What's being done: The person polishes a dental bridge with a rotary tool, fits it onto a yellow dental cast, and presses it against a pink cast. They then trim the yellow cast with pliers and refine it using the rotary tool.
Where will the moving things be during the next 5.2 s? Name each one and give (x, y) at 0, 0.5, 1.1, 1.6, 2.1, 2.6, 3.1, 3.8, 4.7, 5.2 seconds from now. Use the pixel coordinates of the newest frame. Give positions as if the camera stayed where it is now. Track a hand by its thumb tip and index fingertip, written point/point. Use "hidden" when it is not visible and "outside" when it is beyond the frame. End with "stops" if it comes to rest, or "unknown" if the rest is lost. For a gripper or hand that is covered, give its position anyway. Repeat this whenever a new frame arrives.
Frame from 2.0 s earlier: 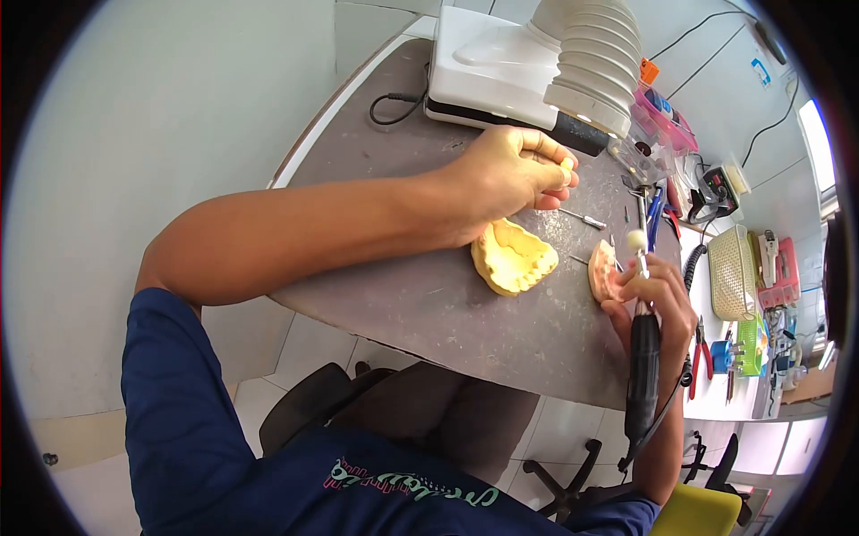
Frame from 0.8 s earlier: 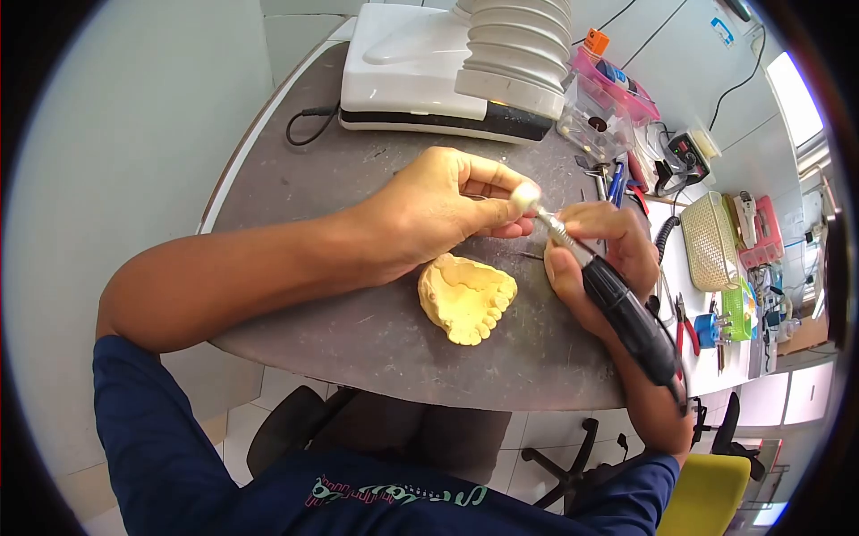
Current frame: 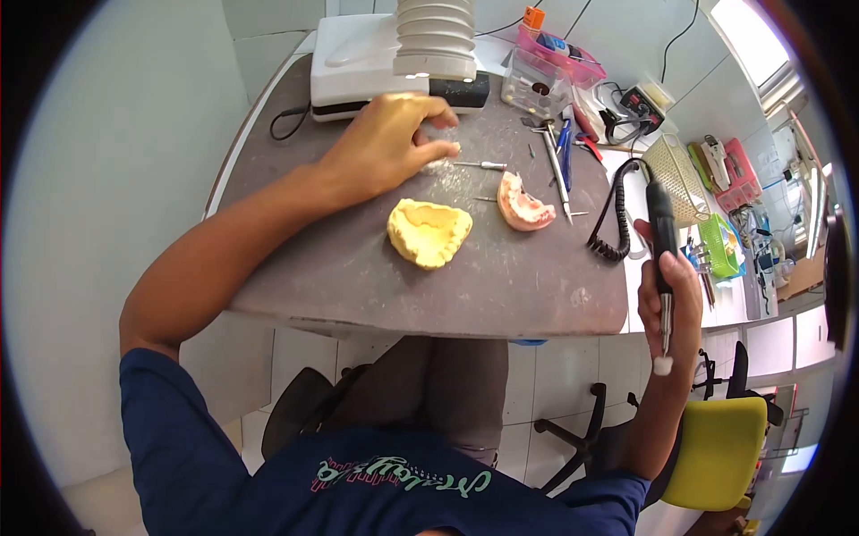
black rotary handpiece: (662, 241) (682, 391) (694, 371) (686, 280) (609, 266) (593, 269) stops
yellow dental cast: (428, 232) (428, 232) (428, 232) (428, 232) (428, 232) (428, 232) (476, 324) (514, 377) (516, 368) (528, 373)
red-handled pliers: (660, 264) (660, 264) (660, 264) (660, 264) (660, 264) (660, 264) (657, 251) (518, 335) (533, 372) (545, 401)
white polishing wheel bit: (662, 364) (681, 518) (796, 334) (695, 186) (605, 149) (524, 130) stops
left hand: (451, 148)/(448, 125) (628, 381)/(677, 337) (665, 417)/(657, 389) (672, 288)/(662, 235) (570, 123)/(565, 114) (437, 260)/(459, 195) (485, 369)/(515, 284) (523, 377)/(524, 352) (532, 385)/(530, 343) (545, 388)/(542, 359)
right hand: (666, 249)/(642, 225) (706, 399)/(694, 399) (718, 395)/(722, 325) (688, 278)/(688, 248) (604, 264)/(608, 238) (663, 265)/(674, 246) (666, 261)/(671, 251) (517, 337)/(519, 327) (495, 375)/(499, 363) (545, 408)/(553, 383)

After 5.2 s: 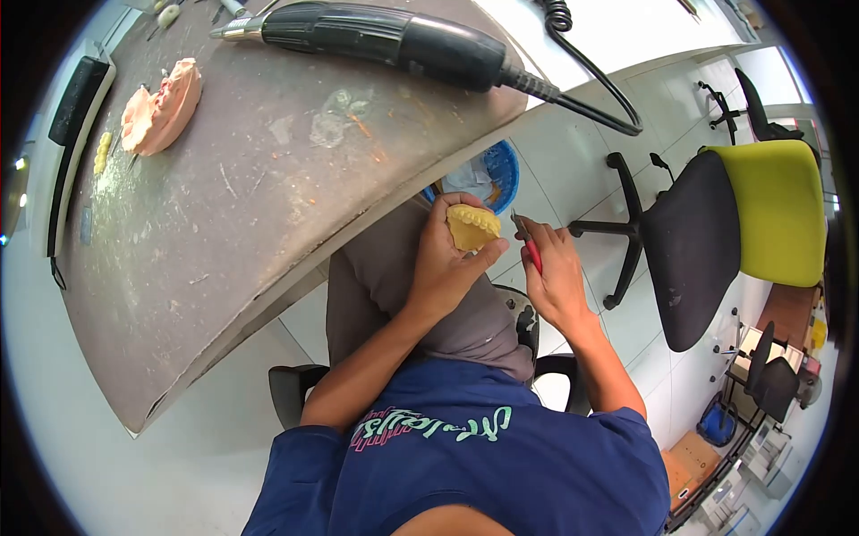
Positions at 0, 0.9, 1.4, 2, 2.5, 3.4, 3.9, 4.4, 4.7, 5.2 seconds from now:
black rotary handpiece: (376, 38) (376, 38) (376, 38) (376, 38) (376, 38) (376, 38) (376, 38) outside outside outside
yellow dental cast: (472, 226) (465, 227) (461, 221) (461, 229) (456, 223) (449, 338) (77, 338) (76, 317) stops
pink dental cast: (161, 109) (161, 109) (161, 109) (161, 109) (161, 109) (161, 109) (161, 109) (161, 109) (169, 82) (157, 59)
red-handled pliers: (529, 244) (505, 244) (505, 245) (505, 250) (503, 252) (745, 80) outside stops
left hand: (505, 240)/(478, 198) (495, 238)/(468, 206) (488, 233)/(465, 203) (489, 247)/(472, 211) (469, 221)/(465, 201) (471, 360)/(457, 295) (90, 341)/(42, 314) (87, 272)/(39, 230) (129, 132)/(134, 95) (143, 59)/(145, 52)
right hand: (534, 254)/(525, 215) (520, 262)/(514, 212) (497, 246)/(511, 256) (518, 260)/(512, 210) (510, 266)/(517, 208) (746, 100)/(738, 54) outside outside (137, 33)/outside outside

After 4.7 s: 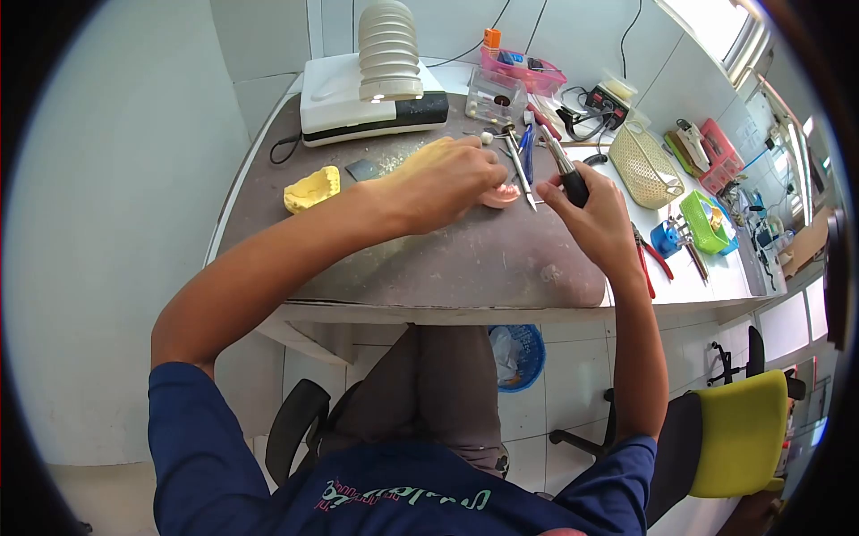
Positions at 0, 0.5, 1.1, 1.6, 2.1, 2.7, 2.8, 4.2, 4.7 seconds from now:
black rotary handpiece: (573, 184) (586, 210) (522, 269) (504, 270) (498, 271) (505, 267) (512, 257) (535, 278) (517, 208)
pink dental cast: (499, 194) (493, 171) (486, 148) stops
thin metal grinding bur: hidden hidden (417, 243) (427, 251) (422, 252) (417, 246) (422, 229) (421, 382) (406, 223)
left hand: (472, 189)/(487, 179) (494, 166)/(497, 164) (401, 240)/(402, 235) (407, 246)/(406, 241) (406, 252)/(408, 238) (408, 272)/(406, 214) (438, 273)/(422, 213) (476, 237)/(494, 172) (417, 142)/(411, 97)
right hand: (537, 183)/(557, 190) (568, 213)/(579, 196) (513, 272)/(506, 236) (496, 273)/(480, 238) (489, 279)/(473, 236) (486, 277)/(475, 229) (485, 271)/(484, 224) (465, 331)/(445, 351) (427, 228)/(426, 217)

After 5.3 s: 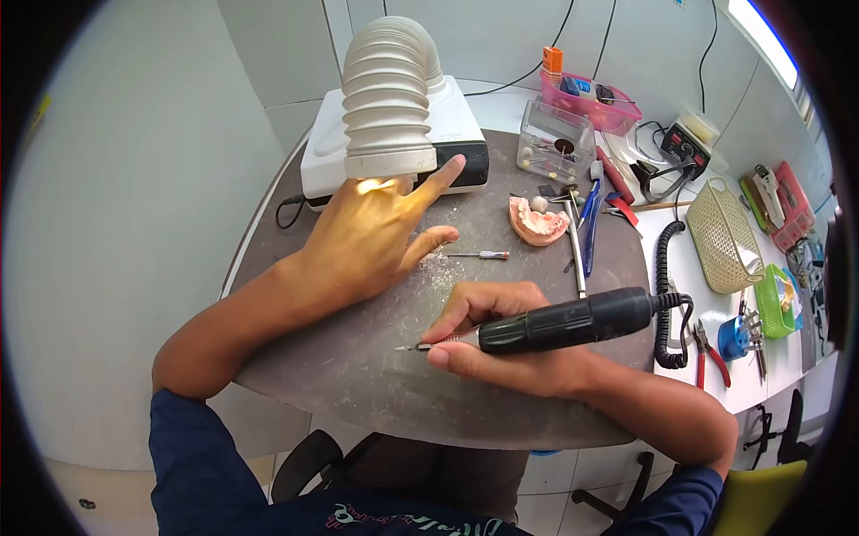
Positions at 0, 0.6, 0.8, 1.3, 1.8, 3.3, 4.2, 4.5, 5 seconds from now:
black rotary handpiece: (553, 326) (560, 323) (579, 339) (527, 266) (626, 288) (537, 310) (518, 304) (524, 310) (722, 103)
small yellowish dental bridge: (441, 240) (441, 240) (441, 240) (442, 239) (563, 200) (623, 236) stops
yellow dental cast: (309, 292) (309, 292) (317, 281) (369, 253) (367, 249) (388, 220) (411, 224) (405, 220) (405, 221)
thin metal grinding bur: (407, 348) (407, 329) (446, 275) (464, 187) hidden (456, 201) (432, 201) (431, 196) hidden
left hand: (449, 230)/(459, 151) (363, 304)/(367, 217) (323, 306)/(334, 234) (369, 217)/(409, 207) (348, 217)/(400, 197) (410, 220)/(415, 206) (430, 239)/(441, 218) (429, 240)/(448, 217) (427, 230)/(448, 219)
right hand: (433, 358)/(439, 343) (435, 342)/(440, 328) (446, 307)/(458, 299) (458, 238)/(470, 222) (576, 203)/(601, 210) (462, 251)/(483, 216) (444, 244)/(466, 215) (448, 239)/(473, 213) (690, 80)/(694, 92)

